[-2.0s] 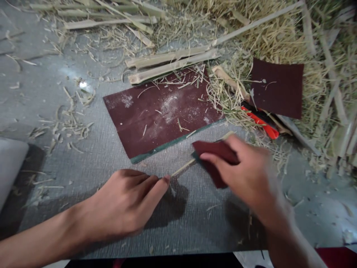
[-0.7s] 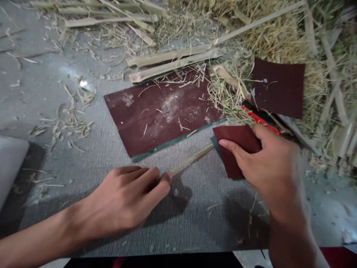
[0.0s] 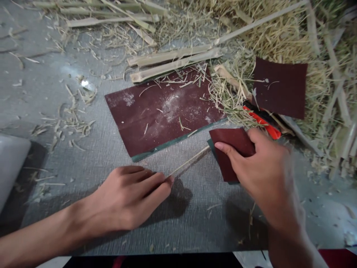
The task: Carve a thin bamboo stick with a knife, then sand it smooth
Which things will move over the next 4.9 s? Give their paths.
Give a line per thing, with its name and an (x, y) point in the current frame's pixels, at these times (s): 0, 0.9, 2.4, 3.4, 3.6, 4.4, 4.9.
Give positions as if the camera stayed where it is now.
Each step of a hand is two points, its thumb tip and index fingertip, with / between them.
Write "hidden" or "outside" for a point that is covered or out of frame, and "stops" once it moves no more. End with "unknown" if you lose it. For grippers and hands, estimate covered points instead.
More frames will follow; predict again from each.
thin bamboo stick: (191, 161) (201, 149) (207, 150) (184, 165) (185, 164) (185, 163) (195, 154)
folded maroon sandpaper: (230, 149) (193, 169) (195, 169) (204, 161) (206, 159) (207, 158) (189, 169)
left hand: (167, 185)/(168, 187) (168, 189)/(168, 193) (166, 197)/(174, 188) (168, 195)/(171, 189) stops
right hand: (217, 143)/(239, 150) (189, 161)/(205, 168) (188, 167)/(205, 174) (193, 159)/(208, 166) stops

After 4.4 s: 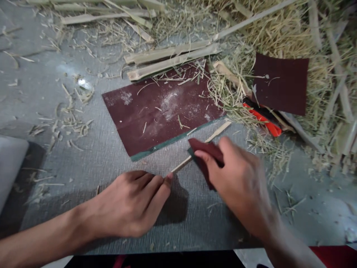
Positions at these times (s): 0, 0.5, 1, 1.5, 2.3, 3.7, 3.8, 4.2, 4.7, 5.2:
thin bamboo stick: (185, 162) (195, 153) (196, 152) (197, 151) (187, 160) (187, 161) (188, 159) (185, 163) (188, 160) (183, 164)
folded maroon sandpaper: (206, 157) (189, 168) (193, 167) (193, 166) (209, 154) (213, 152) (223, 144) (208, 158) (223, 145) (204, 160)
left hand: (167, 193)/(170, 190) (167, 193)/(171, 189) (165, 194)/(172, 189) (167, 194)/(170, 190) (165, 193)/(170, 189) (165, 193)/(170, 186) (164, 191)/(170, 185) (164, 192)/(169, 187) (162, 191)/(171, 187) (163, 190)/(173, 183)
right hand: (193, 157)/(207, 164) (193, 157)/(207, 166) (193, 157)/(207, 165) (190, 160)/(203, 168) (193, 156)/(208, 164) (206, 144)/(226, 151) (208, 143)/(229, 150) (202, 148)/(220, 154) (206, 145)/(226, 152) (201, 150)/(218, 155)

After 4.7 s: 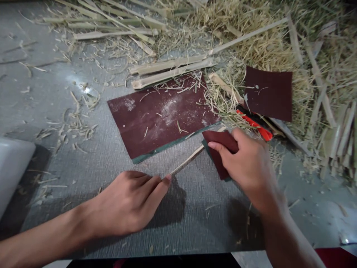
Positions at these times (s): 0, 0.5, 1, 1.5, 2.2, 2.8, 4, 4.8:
folded maroon sandpaper: (219, 149) (202, 162) (202, 163) (202, 163) (214, 153) (206, 160) (216, 151) (204, 161)
right hand: (204, 149)/(222, 156) (199, 153)/(215, 158) (197, 156)/(211, 160) (191, 160)/(206, 166) (198, 155)/(213, 160) (192, 162)/(207, 168) (202, 152)/(217, 156) (199, 153)/(212, 157)

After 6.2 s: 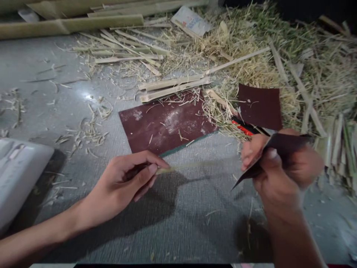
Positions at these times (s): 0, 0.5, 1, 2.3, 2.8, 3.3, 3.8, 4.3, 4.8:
thin bamboo stick: (192, 166) (166, 208) (146, 203) hidden (194, 189) (186, 174) (182, 176) (181, 177) (178, 179)
folded maroon sandpaper: hidden hidden (244, 164) (250, 156) (245, 153) (221, 165) (198, 169) (196, 168) (189, 175)
left hand: (158, 165)/(167, 170) (154, 166)/(156, 165) (167, 174)/(174, 158) (193, 209)/(200, 215) (175, 199)/(188, 190) (173, 192)/(183, 179) (176, 197)/(180, 181) (175, 203)/(180, 182) (176, 198)/(180, 183)

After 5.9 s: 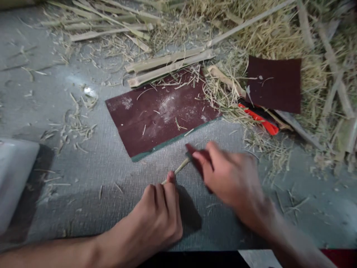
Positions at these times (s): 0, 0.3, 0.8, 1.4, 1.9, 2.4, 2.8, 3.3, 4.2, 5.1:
thin bamboo stick: (178, 170) (165, 182) (176, 173) (181, 165) (179, 168) (177, 171) (197, 150) (180, 168) (179, 169) (181, 166)
folded maroon sandpaper: (200, 158) (184, 169) (192, 170) (204, 159) (199, 161) (189, 170) (195, 168) (202, 158) (198, 161) (201, 159)
left hand: (170, 190)/(176, 177) (172, 192)/(177, 179) (171, 185)/(171, 189) (173, 183)/(176, 179) (174, 188)/(175, 183) stops
right hand: (192, 156)/(202, 163) (190, 158)/(200, 164) (187, 162)/(198, 167) (195, 153)/(209, 158) (190, 158)/(200, 164) (188, 160)/(199, 165) (185, 164)/(198, 162) (190, 158)/(201, 157) (192, 156)/(203, 155) (193, 154)/(202, 151)

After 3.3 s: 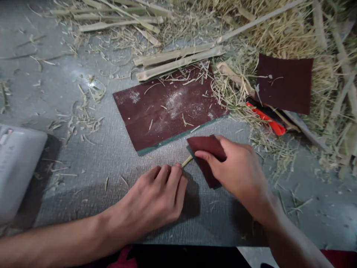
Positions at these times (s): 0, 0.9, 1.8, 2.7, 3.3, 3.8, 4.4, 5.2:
folded maroon sandpaper: (207, 154) (202, 157) (205, 155) (208, 154) (214, 149) (246, 140) (204, 161) (209, 157)
left hand: (179, 181)/(179, 179) (178, 180)/(179, 180) (181, 182)/(180, 179) (180, 182)/(180, 179) (180, 180)/(179, 180) (177, 171)/(179, 171) (176, 172)/(176, 171) (177, 174)/(176, 176)
right hand: (194, 154)/(205, 153) (197, 152)/(208, 152) (198, 150)/(207, 148) (203, 147)/(212, 147) (202, 146)/(212, 146) (230, 133)/(237, 133) (197, 155)/(204, 154) (202, 150)/(211, 152)

